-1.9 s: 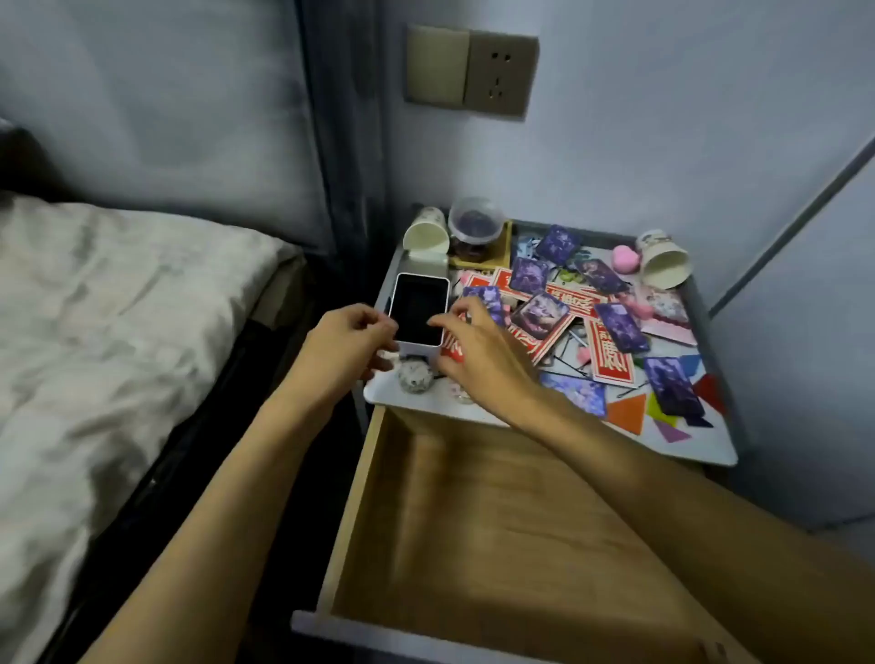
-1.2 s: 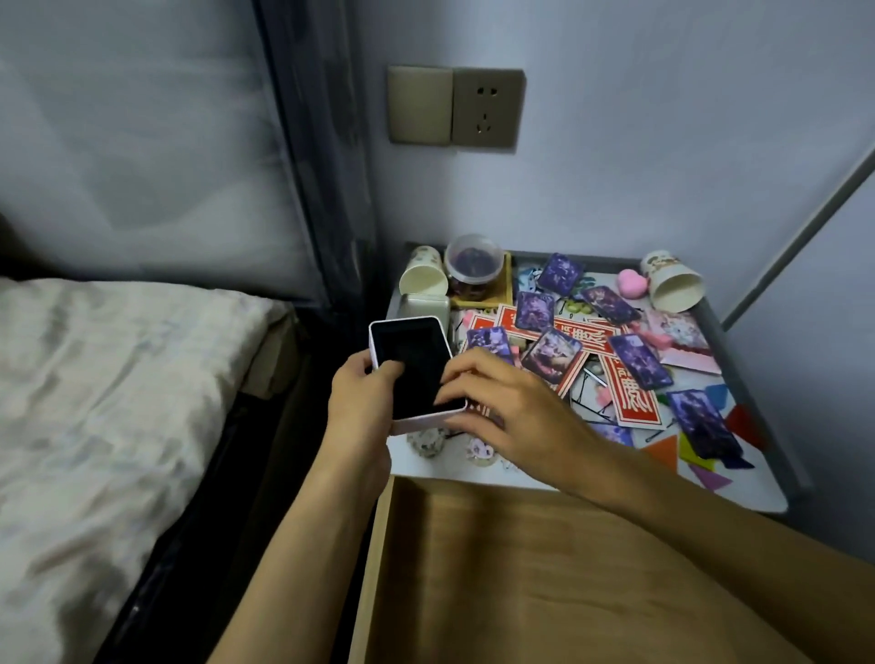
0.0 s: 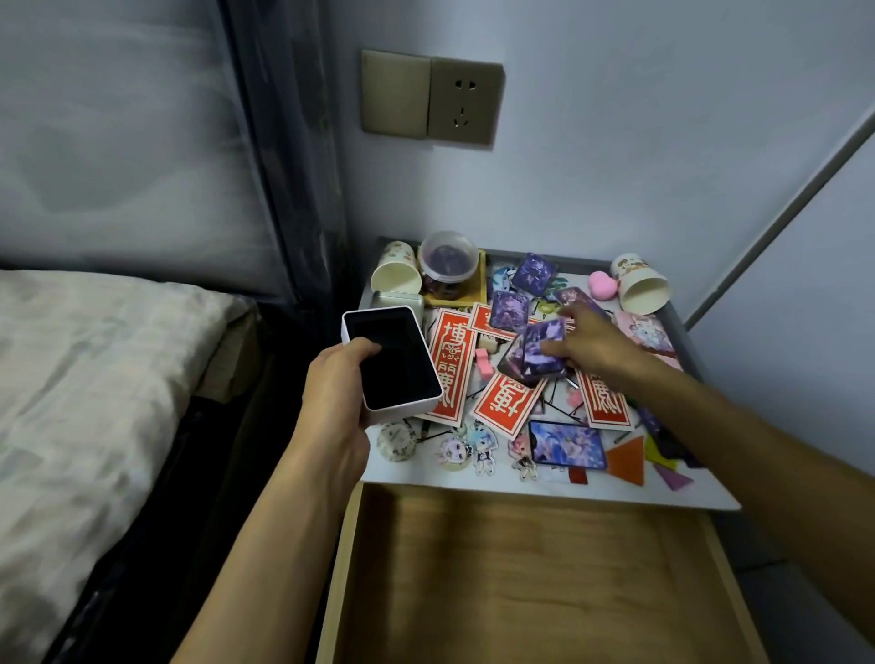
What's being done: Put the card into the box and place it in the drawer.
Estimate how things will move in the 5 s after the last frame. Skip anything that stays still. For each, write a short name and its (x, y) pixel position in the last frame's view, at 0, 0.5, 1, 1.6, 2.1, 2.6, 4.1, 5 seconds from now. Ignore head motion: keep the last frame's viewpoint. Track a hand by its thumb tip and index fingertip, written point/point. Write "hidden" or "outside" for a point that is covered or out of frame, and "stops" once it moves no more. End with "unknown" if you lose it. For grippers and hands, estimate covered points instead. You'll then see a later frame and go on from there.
white tin box: (391, 363) (407, 367) (468, 399) (555, 448) (549, 452) (531, 434) (511, 420) (513, 409)
purple and white character card: (544, 345) (529, 352) (596, 403) (590, 431) (562, 450) (522, 430) (502, 416) (506, 405)
dark pink character card: (518, 360) (506, 367) (554, 394) (556, 445) (531, 439) hidden hidden hidden
light blue character card: (566, 445) (566, 445) (566, 445) (566, 445) (566, 445) (566, 445) (579, 423) (647, 355)
left hand: (383, 347)/(385, 341) (397, 349)/(395, 343) (460, 382)/(466, 368) (551, 425)/(553, 407) (538, 429)/(539, 412) (512, 415)/(515, 402) (504, 401)/(508, 402) (521, 400)/(504, 391)
right hand: (533, 347)/(553, 321) (504, 369)/(554, 321) (580, 398)/(566, 379) (570, 425)/(577, 393) (557, 436)/(564, 404) (569, 408)/(567, 374) (582, 410)/(570, 398) (648, 352)/(640, 355)

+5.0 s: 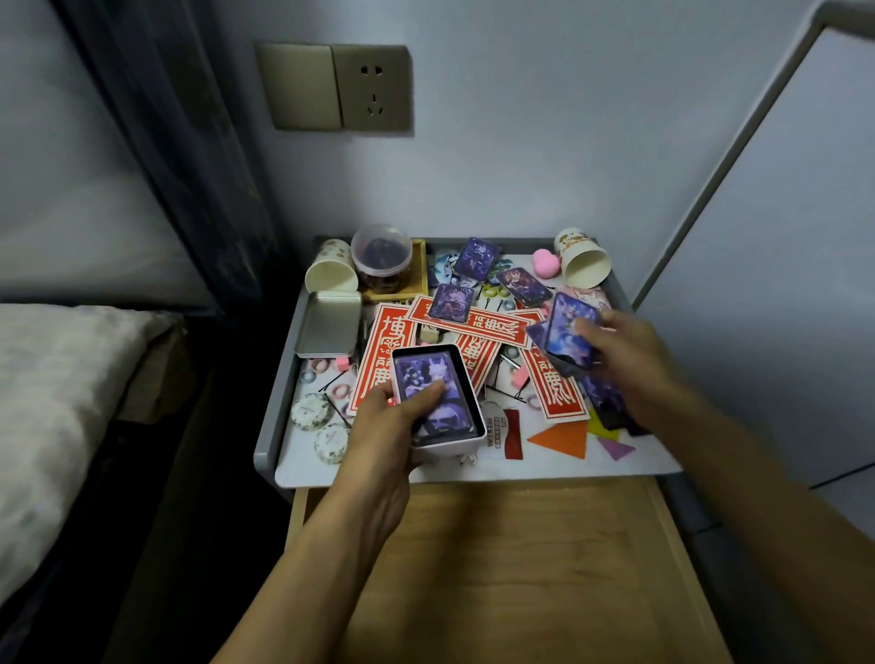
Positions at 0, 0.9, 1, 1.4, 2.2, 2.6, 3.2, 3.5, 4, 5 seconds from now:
white tin box: (437, 398) (419, 392) (416, 391) (408, 385) (397, 381) (395, 377) (357, 356) (347, 356) (349, 355) (354, 353)
purple and white character card: (435, 394) (416, 387) (413, 386) hidden hidden hidden hidden hidden hidden hidden
light blue character card: (573, 329) (558, 335) (560, 326) (438, 363) (413, 361) (385, 361) (345, 350) (334, 347) (335, 347) (341, 344)
purple character card: (547, 342) (543, 340) (535, 336) (397, 378) (384, 376) hidden hidden hidden hidden hidden
violet character card: (451, 303) (451, 303) (451, 303) (451, 303) (451, 303) (451, 303) (448, 302) (448, 298) (462, 273) (481, 237)
deep purple character card: (476, 259) (476, 259) (476, 259) (476, 259) (476, 259) (476, 259) (476, 259) (476, 259) (478, 252) (462, 236)
left hand: (444, 388)/(433, 380) (403, 368)/(417, 368) (400, 367)/(413, 366) (389, 362)/(398, 361) (386, 358)/(390, 349) (384, 359)/(389, 349) (344, 346)/(353, 344) (337, 341)/(350, 337) (338, 340)/(351, 335) (348, 339)/(359, 338)
right hand: (577, 326)/(571, 329) (556, 328)/(572, 325) (549, 314)/(562, 304) (426, 352)/(425, 350) (413, 345)/(415, 347) (391, 350)/(399, 335) (429, 293)/(454, 291) (421, 308)/(465, 282) (467, 257)/(475, 244) (472, 233)/(482, 234)

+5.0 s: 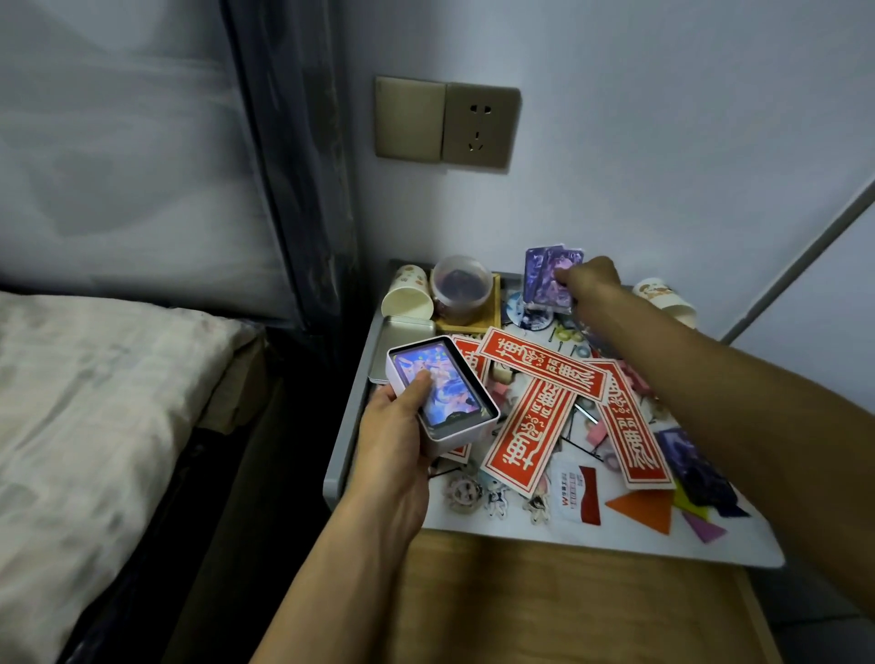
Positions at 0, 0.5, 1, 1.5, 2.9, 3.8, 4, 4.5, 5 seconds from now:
white tin box: (440, 390) (544, 469) (562, 475) (563, 476) (538, 456) (481, 416) (481, 418) (483, 419) (571, 482)
light blue character card: (436, 383) (524, 465) hidden hidden hidden hidden hidden hidden hidden
violet character card: (559, 278) (610, 468) (603, 473) (570, 477) (545, 451) (485, 408) (483, 409) (485, 411) hidden
deep purple character card: (539, 275) (576, 468) (573, 476) hidden hidden hidden hidden hidden hidden
dark blue-purple character card: (694, 468) (694, 468) (694, 468) (694, 468) (702, 438) (597, 318) (592, 318) (613, 275) (651, 475)
dark character card: (608, 338) (608, 338) (608, 338) (608, 338) (608, 338) (608, 338) (604, 348) (602, 303) (604, 483)
left hand: (439, 377)/(445, 374) (538, 445)/(543, 434) (558, 451)/(558, 440) (560, 450)/(554, 437) (534, 441)/(537, 435) (473, 398)/(482, 394) (473, 398)/(482, 395) (479, 401)/(486, 396) (566, 463)/(564, 444)
right hand: (555, 275)/(564, 277) (593, 454)/(585, 436) (579, 457)/(584, 448) (563, 449)/(581, 457) (669, 441)/(694, 418) (574, 330)/(605, 326) (573, 331)/(603, 325) (600, 281)/(607, 286) (608, 454)/(603, 447)

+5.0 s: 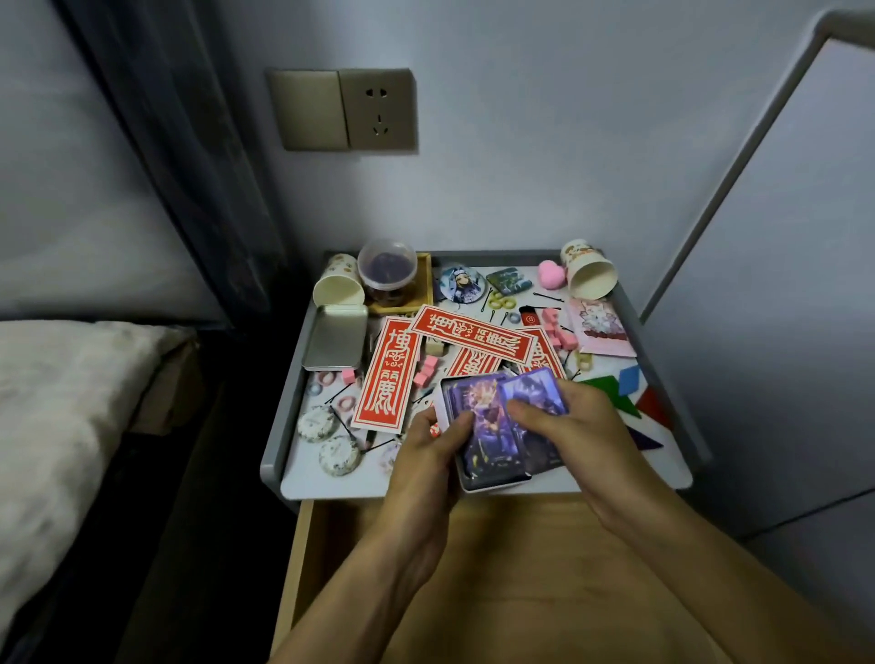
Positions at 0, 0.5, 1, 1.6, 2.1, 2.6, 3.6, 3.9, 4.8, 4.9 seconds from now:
white tin box: (483, 434) (484, 443) (479, 444) (476, 439) (456, 425) (452, 424) (398, 415) (274, 407) (343, 414) (384, 428)
tin lid with picture: (336, 338) (336, 338) (336, 338) (336, 338) (336, 338) (336, 338) (336, 338) (336, 338) (450, 360) (465, 389)
dark blue-purple character card: (539, 415) (526, 424) (504, 430) (477, 437) (456, 420) (452, 419) (394, 410) (259, 401) (328, 415) (376, 431)
dark character card: (487, 426) (486, 437) (460, 431) hidden hidden hidden hidden hidden hidden hidden
left hand: (474, 417)/(477, 401) (479, 420)/(476, 406) (473, 423)/(474, 410) (468, 421)/(473, 409) (454, 417)/(455, 407) (458, 417)/(453, 408) (385, 402)/(389, 397) (264, 393)/(282, 385) (338, 404)/(351, 395) (375, 416)/(385, 411)
right hand: (510, 403)/(505, 398) (499, 410)/(497, 400) (498, 402)/(493, 404) (471, 427)/(488, 380) (448, 449)/(461, 387) (449, 445)/(458, 387) (412, 417)/(408, 377) (336, 367)/(338, 347) (485, 343)/(487, 314) (505, 381)/(505, 334)

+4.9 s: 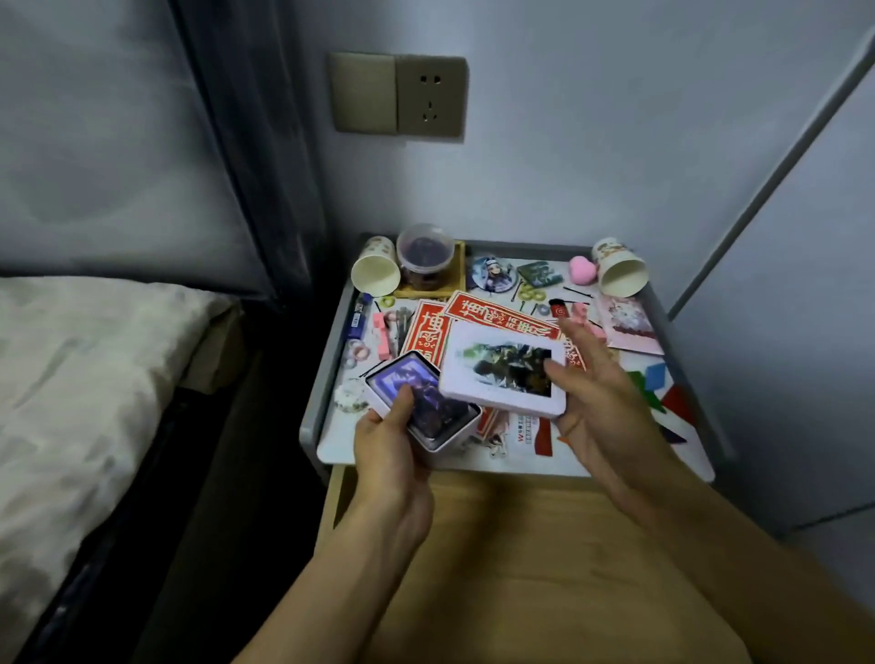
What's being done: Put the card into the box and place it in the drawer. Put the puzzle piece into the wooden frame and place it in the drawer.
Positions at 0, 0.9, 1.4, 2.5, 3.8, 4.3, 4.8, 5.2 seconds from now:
white tin box: (421, 401) (480, 393) (507, 391) (484, 427) (455, 550) (394, 520) stops
tin lid with picture: (503, 368) (503, 381) (510, 384) (484, 423) (455, 546) (393, 516) stops
left hand: (415, 388)/(421, 386) (451, 368)/(477, 370) (472, 374)/(511, 367) (462, 357)/(453, 391) (353, 496)/(319, 501) (319, 501)/(318, 492) (320, 504)/(322, 490) (334, 485)/(318, 487)
right hand: (546, 361)/(549, 317) (485, 424)/(527, 374) (489, 420)/(537, 371) (512, 428)/(497, 413) (471, 546)/(471, 554) (408, 523)/(415, 529) (397, 519)/(421, 506) (431, 521)/(438, 504)

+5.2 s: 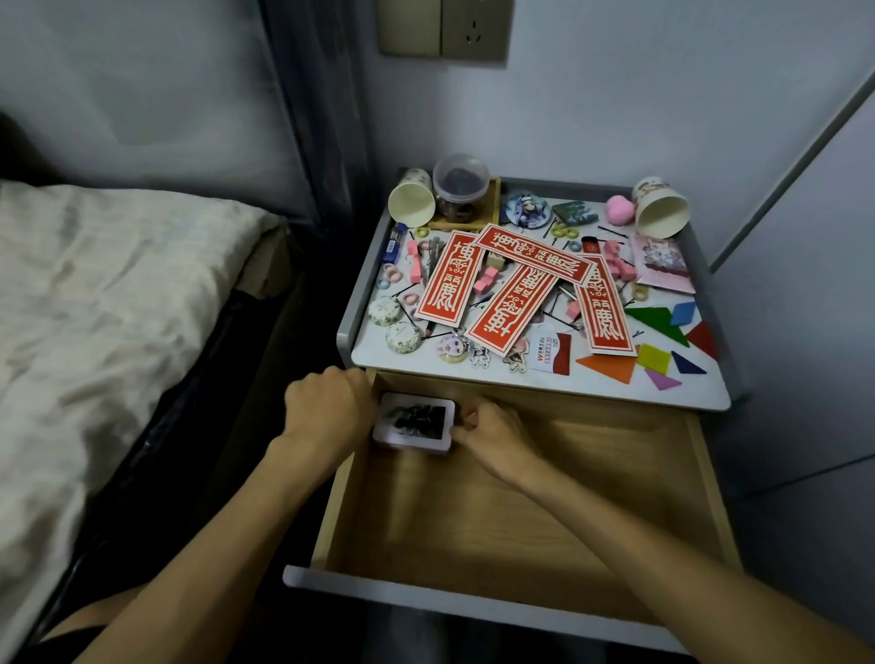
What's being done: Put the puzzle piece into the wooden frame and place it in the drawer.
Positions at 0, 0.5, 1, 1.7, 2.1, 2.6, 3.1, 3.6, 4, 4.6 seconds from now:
square wooden puzzle frame: (466, 207) (466, 207) (476, 205) (524, 154) (603, 181) (781, 238) (763, 240) (531, 323) (521, 323) (538, 340)
clear round plastic tub: (461, 186) (461, 186) (470, 182) (471, 167) (508, 173) (662, 225) (677, 243) stops
red paper strip with Chinese characters: (602, 304) (602, 304) (602, 304) (602, 304) (602, 304) (602, 304) (602, 304) (613, 302) (580, 293) (588, 281)
left hand: (366, 383)/(353, 386) (455, 215)/(439, 197) (487, 193)/(465, 146) (492, 176)/(464, 132) (528, 189)/(508, 137) (676, 241)/(662, 184) (669, 264)/(680, 202) (527, 325)/(509, 302) (506, 322)/(500, 306) (530, 340)/(522, 319)
right hand: (452, 427)/(459, 416) (521, 240)/(515, 239) (493, 197)/(497, 206) (561, 152)/(557, 153) (665, 173)/(669, 155) (815, 260)/(828, 243) (807, 250)/(812, 240) (614, 303)/(605, 294) (593, 302)/(590, 292) (654, 332)/(657, 299)

